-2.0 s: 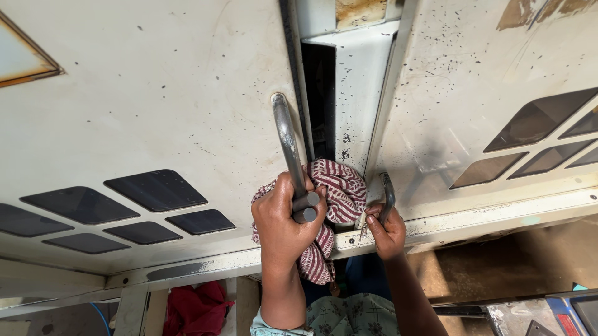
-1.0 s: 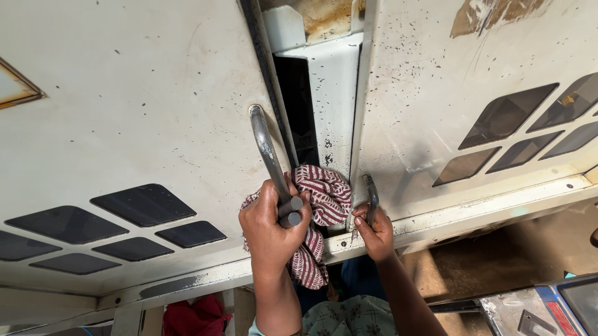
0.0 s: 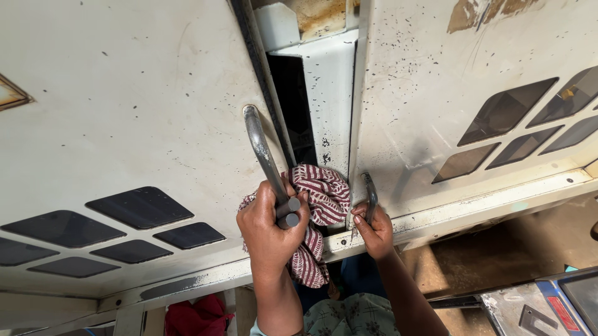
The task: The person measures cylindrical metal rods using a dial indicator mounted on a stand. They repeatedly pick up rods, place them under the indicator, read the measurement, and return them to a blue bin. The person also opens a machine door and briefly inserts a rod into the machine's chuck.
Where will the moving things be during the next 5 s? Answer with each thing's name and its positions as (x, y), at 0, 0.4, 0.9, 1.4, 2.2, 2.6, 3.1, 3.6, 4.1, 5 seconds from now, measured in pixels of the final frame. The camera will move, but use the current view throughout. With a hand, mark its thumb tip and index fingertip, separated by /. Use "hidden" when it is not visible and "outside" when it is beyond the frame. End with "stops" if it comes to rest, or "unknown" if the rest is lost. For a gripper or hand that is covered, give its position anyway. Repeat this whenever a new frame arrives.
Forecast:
cream sliding machine door with long handle: (145, 147) (145, 149) (139, 151) (133, 142) (118, 145) (112, 151) (101, 151) (91, 156) (150, 105) (255, 134)
cream sliding machine door with short handle: (465, 114) (464, 114) (466, 114) (468, 114) (489, 112) (493, 115) (500, 115) (520, 117) (589, 99) hidden
maroon and white striped cloth: (316, 212) (315, 212) (313, 212) (310, 207) (299, 202) (300, 206) (299, 207) (296, 212) (304, 211) (332, 193)
plain steel rod: (288, 221) (288, 220) (287, 221) (286, 219) (279, 220) (278, 222) (275, 222) (271, 225) (253, 229) (459, 240)
plain steel rod: (288, 207) (288, 207) (289, 207) (291, 209) (298, 211) (297, 210) (298, 209) (299, 208) (251, 223) (402, 238)
left hand: (302, 193)/(288, 192) (303, 194)/(288, 192) (303, 193)/(289, 191) (305, 193)/(290, 190) (311, 197)/(296, 194) (311, 197)/(296, 195) (310, 198)/(297, 192) (309, 201)/(298, 194) (267, 220)/(258, 211) (458, 230)/(436, 228)
right hand: (358, 218)/(355, 211) (358, 218)/(355, 212) (358, 218)/(355, 211) (358, 220)/(357, 214) (389, 212)/(390, 208) (402, 206)/(403, 202) (411, 199)/(412, 197) (428, 195)/(429, 189) (486, 180)/(487, 171) (413, 252)/(408, 243)

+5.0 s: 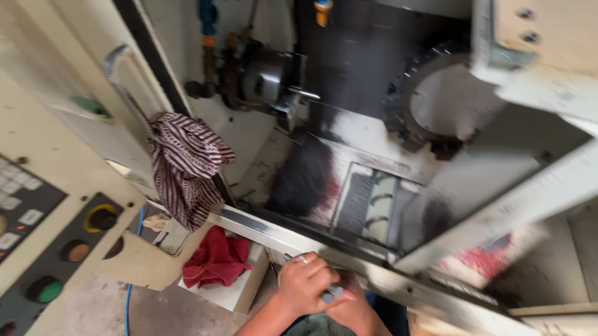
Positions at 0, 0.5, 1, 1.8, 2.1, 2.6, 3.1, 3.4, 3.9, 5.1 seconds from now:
plain steel rod: (330, 295) (330, 235) (343, 118) (326, 105) (325, 111) (310, 104) (309, 99) (304, 94) (304, 94) hidden
plain steel rod: (299, 264) (299, 236) (280, 238) (275, 247) (275, 248) (278, 250) (278, 242) (275, 232) (295, 198) (486, 261)
machined tapered steel rod: (305, 93) (305, 93) (305, 93) (303, 128) (301, 134) (292, 136) (293, 131) (295, 144) (326, 177) (524, 203)
left hand: (348, 292)/(331, 277) (318, 246)/(302, 232) (307, 239)/(296, 236) (300, 248)/(291, 247) (299, 248)/(291, 248) (304, 249)/(295, 250) (303, 242)/(294, 240) (299, 232)/(291, 224) (311, 200)/(302, 206) (480, 229)/(480, 209)
right hand: (324, 291)/(324, 281) (320, 235)/(318, 226) (355, 108)/(338, 109) (364, 111)/(338, 111) (363, 118)/(339, 116) (336, 105)/(317, 97) (335, 96)/(316, 90) (342, 108)/(318, 104) (361, 164)/(334, 144) (473, 259)/(478, 252)

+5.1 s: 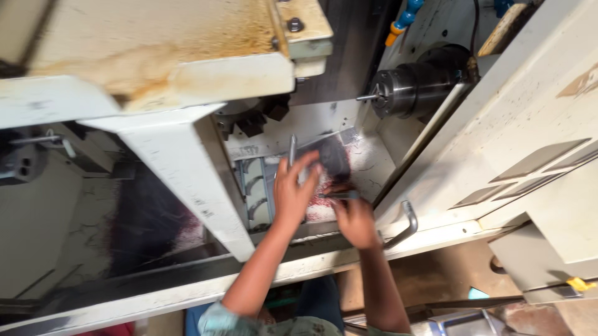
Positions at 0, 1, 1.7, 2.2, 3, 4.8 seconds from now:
plain steel rod: (340, 195) (432, 165) hidden hidden hidden hidden
machined tapered steel rod: (292, 154) (347, 164) (373, 240) (376, 244) (380, 247) outside
machined tapered steel rod: (368, 97) hidden hidden hidden hidden outside
left hand: (322, 173)/(316, 156) (347, 122)/(348, 134) (381, 262)/(369, 255) (382, 269)/(371, 260) (383, 274)/(374, 262) outside
right hand: (332, 199)/(333, 191) (415, 162)/(453, 149) (373, 129)/(369, 120) (384, 136)/(383, 126) (389, 136)/(391, 124) unknown

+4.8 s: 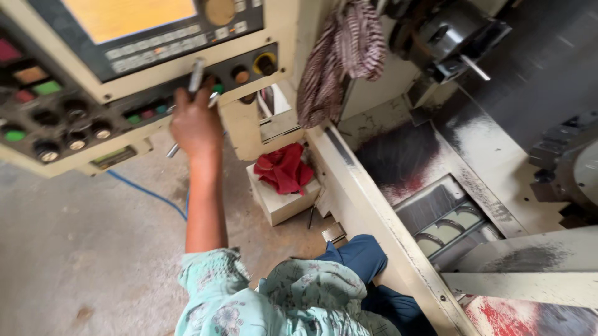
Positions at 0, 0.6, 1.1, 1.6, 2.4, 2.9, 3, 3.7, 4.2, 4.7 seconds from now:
cream sliding machine door with long handle: (313, 37) (336, 8) (325, 6) (426, 73) (498, 148) (546, 141) (544, 139) (492, 292) stops
maroon and white striped cloth: (341, 56) (341, 56) (341, 71) (384, 170) (463, 271) (466, 267) (469, 273) (440, 283) stops
machined tapered steel rod: (191, 128) (335, 15) (337, 27) (442, 176) outside (463, 313) (457, 306) outside outside outside
machined tapered steel rod: (196, 77) outside (325, 3) (440, 131) (541, 330) (473, 277) (467, 263) outside outside outside
left hand: (209, 100)/(210, 80) (361, 16)/outside (358, 31)/(343, 6) (446, 185)/(461, 155) (519, 335)/outside (483, 314)/(524, 303) (474, 311)/(511, 292) outside outside outside

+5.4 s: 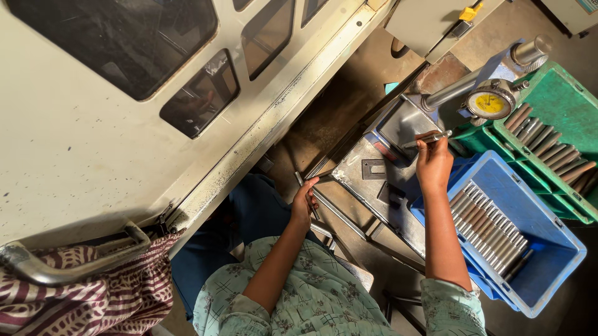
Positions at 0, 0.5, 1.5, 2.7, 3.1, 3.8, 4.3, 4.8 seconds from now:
machined tapered steel rod: (428, 139) (430, 133) (437, 126) (433, 123) (435, 123) (435, 124) (429, 135) (433, 138)
right hand: (419, 141)/(426, 137) (422, 133)/(431, 129) (426, 127)/(434, 123) (424, 126)/(433, 123) (424, 126)/(433, 122) (425, 125)/(434, 121) (420, 136)/(428, 132) (423, 138)/(429, 136)

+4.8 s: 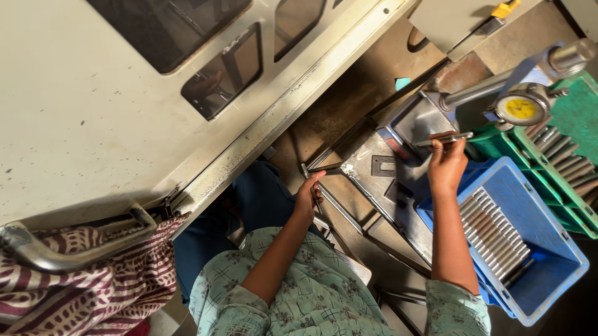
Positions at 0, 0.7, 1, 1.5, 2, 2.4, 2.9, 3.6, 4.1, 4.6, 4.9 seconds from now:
machined tapered steel rod: (311, 187) (311, 190) (310, 191) (309, 191) (309, 191) (309, 190) (313, 192) (318, 194) (310, 187) (318, 190) (320, 198)
machined tapered steel rod: (447, 139) (455, 126) (453, 126) (453, 125) (453, 123) (452, 125) (452, 124) (361, 195) (322, 204) (328, 192) (330, 182)
right hand: (436, 138)/(442, 136) (444, 125)/(452, 121) (442, 125)/(451, 122) (442, 124)/(451, 123) (442, 125)/(451, 122) (441, 125)/(451, 122) (441, 124)/(452, 123) (362, 186)/(362, 174) (313, 206)/(319, 193) (334, 197)/(335, 189) (327, 183)/(326, 178)

